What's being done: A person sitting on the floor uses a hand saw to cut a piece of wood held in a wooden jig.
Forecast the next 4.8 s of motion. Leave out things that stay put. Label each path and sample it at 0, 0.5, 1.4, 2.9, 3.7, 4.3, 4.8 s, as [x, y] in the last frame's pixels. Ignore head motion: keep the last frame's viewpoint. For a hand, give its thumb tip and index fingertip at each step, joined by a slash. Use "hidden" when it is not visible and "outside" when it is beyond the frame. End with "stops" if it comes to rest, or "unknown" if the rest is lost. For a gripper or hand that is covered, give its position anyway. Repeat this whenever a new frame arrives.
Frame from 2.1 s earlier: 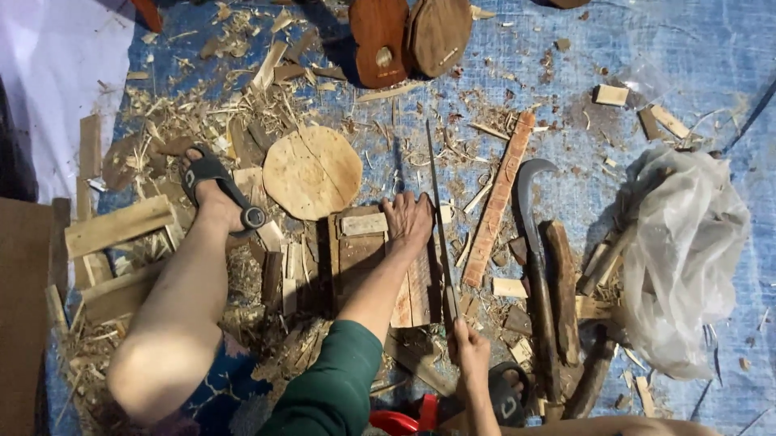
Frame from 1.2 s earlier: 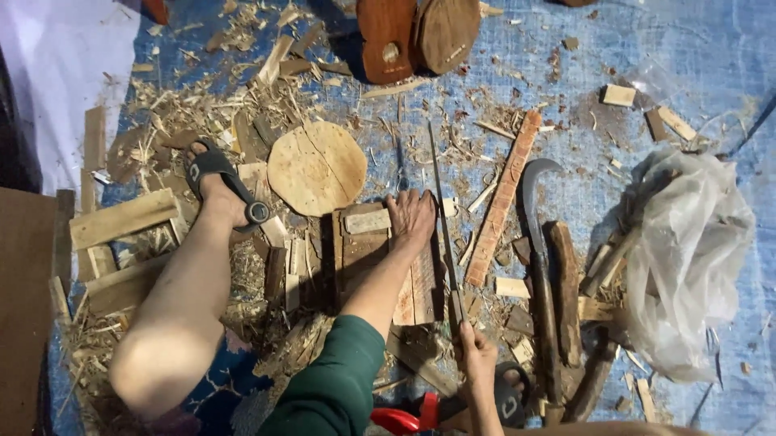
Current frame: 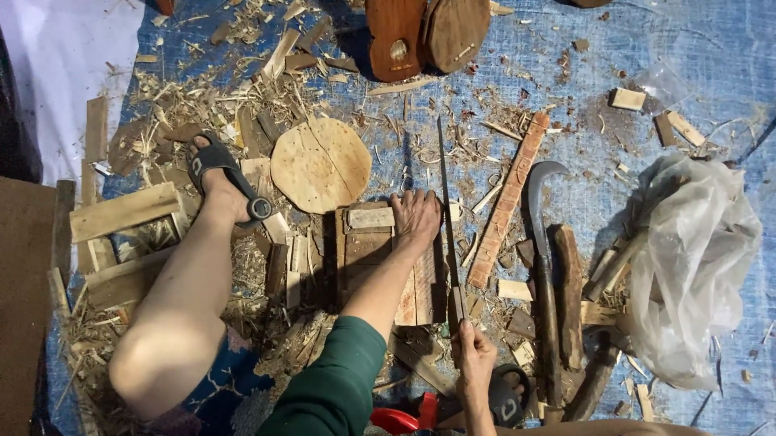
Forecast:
hand saw: [452, 252] [452, 255] [481, 285] [470, 269] [474, 269] [552, 284] [633, 288]
pale flat wood strip: [403, 216] [404, 216] [405, 220] [388, 234] stops
left hand: [435, 202]/[427, 199] [435, 199]/[429, 197] [445, 204]/[438, 186] [345, 238]/[327, 224] [346, 255]/[331, 236] [359, 246]/[345, 227] [365, 243]/[358, 224]
right hand: [466, 323]/[454, 344] [467, 321]/[456, 343] [480, 318]/[464, 330] outside/[771, 405] [469, 342]/[477, 315] [612, 318]/[597, 323] [731, 323]/[716, 322]

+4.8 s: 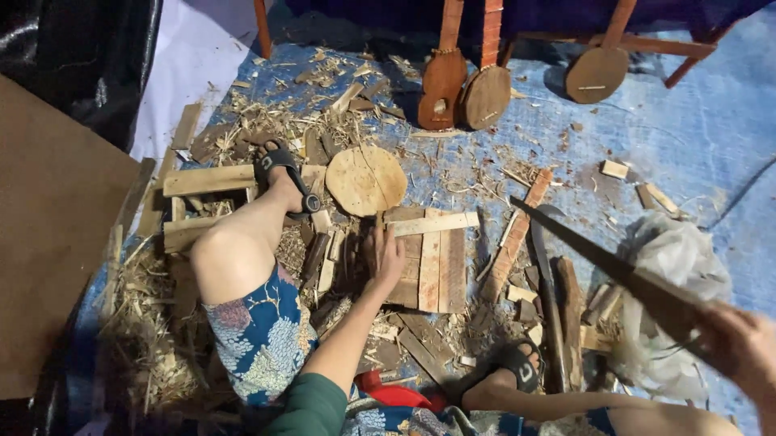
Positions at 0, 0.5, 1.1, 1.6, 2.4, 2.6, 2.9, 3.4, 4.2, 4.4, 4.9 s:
hand saw: [624, 276] [529, 253] [480, 240] [477, 242] [473, 246] [468, 252] [471, 230] [466, 258] [468, 265] [469, 231] [470, 262]
left hand: [400, 239]/[396, 222] [438, 232]/[444, 217] [453, 215]/[444, 216] [445, 219]/[444, 216] [446, 219]/[441, 217] [449, 218]/[441, 221] [445, 224]/[439, 220] [450, 216]/[442, 223] [453, 216]/[445, 227] [448, 221]/[445, 226] [453, 214]/[444, 229]
right hand: [704, 309]/[693, 310] [547, 319]/[535, 315] [469, 311]/[462, 311] [467, 314]/[460, 317] [471, 321]/[461, 340] [468, 328]/[456, 340] [474, 301]/[460, 319] [472, 329]/[462, 338] [471, 339]/[461, 350] [471, 305]/[462, 330] [474, 339]/[461, 349]

